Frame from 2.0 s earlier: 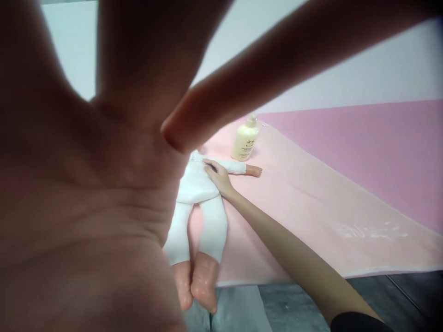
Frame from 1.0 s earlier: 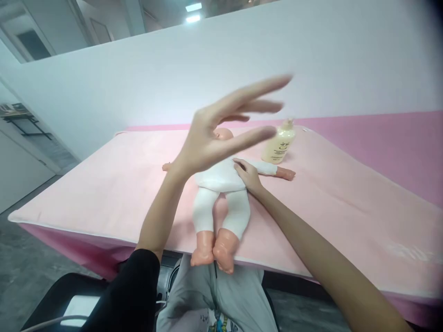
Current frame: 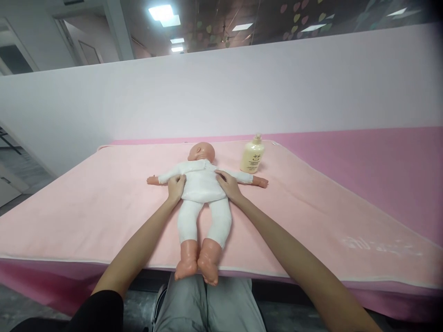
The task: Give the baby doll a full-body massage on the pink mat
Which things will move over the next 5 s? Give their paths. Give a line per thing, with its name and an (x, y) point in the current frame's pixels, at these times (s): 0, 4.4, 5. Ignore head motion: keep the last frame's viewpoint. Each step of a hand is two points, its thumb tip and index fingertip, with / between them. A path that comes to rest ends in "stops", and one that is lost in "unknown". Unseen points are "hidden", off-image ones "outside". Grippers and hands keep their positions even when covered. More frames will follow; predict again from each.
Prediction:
baby doll with white cloth body: (204, 192) hidden (302, 212)

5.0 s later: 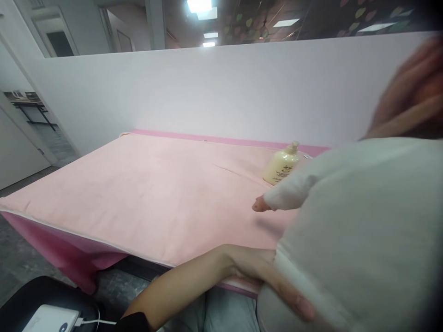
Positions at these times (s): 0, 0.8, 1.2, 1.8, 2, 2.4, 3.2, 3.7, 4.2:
baby doll with white cloth body: (367, 249) (246, 181) (231, 177) (227, 179) (226, 184) stops
left hand: outside/(364, 303) (229, 186)/(241, 192) (216, 178)/(226, 187) (213, 173)/(215, 175) (215, 180)/(215, 173) (211, 183)/(210, 175) stops

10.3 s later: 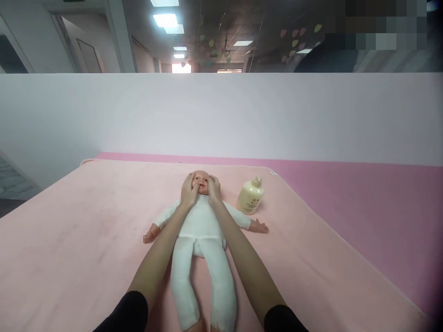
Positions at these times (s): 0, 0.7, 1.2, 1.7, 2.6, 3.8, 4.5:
left hand: (198, 183)/(196, 173) (197, 176)/(195, 170) (193, 177)/(196, 171) (199, 176)/(197, 170) (195, 175)/(197, 171) (195, 183)/(191, 174) (199, 194)/(191, 177)
right hand: (209, 178)/(209, 175) (202, 177)/(204, 171) (205, 177)/(204, 171) (203, 176)/(205, 171) (205, 176)/(205, 172) (205, 180)/(207, 173) (198, 193)/(209, 177)

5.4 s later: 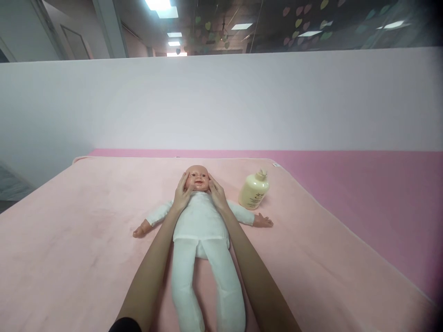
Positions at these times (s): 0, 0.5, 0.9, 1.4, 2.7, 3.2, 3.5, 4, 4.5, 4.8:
left hand: (194, 183)/(189, 173) (195, 185)/(190, 173) (191, 182)/(190, 172) (197, 187)/(189, 172) (199, 189)/(190, 172) (190, 180)/(191, 172) (198, 186)/(190, 171) (196, 184)/(191, 172) (188, 172)/(190, 168) (247, 174)/(258, 183)
right hand: (208, 180)/(207, 173) (202, 185)/(208, 172) (206, 182)/(207, 173) (201, 186)/(207, 172) (201, 187)/(208, 172) (206, 183)/(208, 172) (208, 182)/(209, 173) (204, 184)/(208, 172) (256, 158)/(238, 158) (325, 157)/(294, 163)

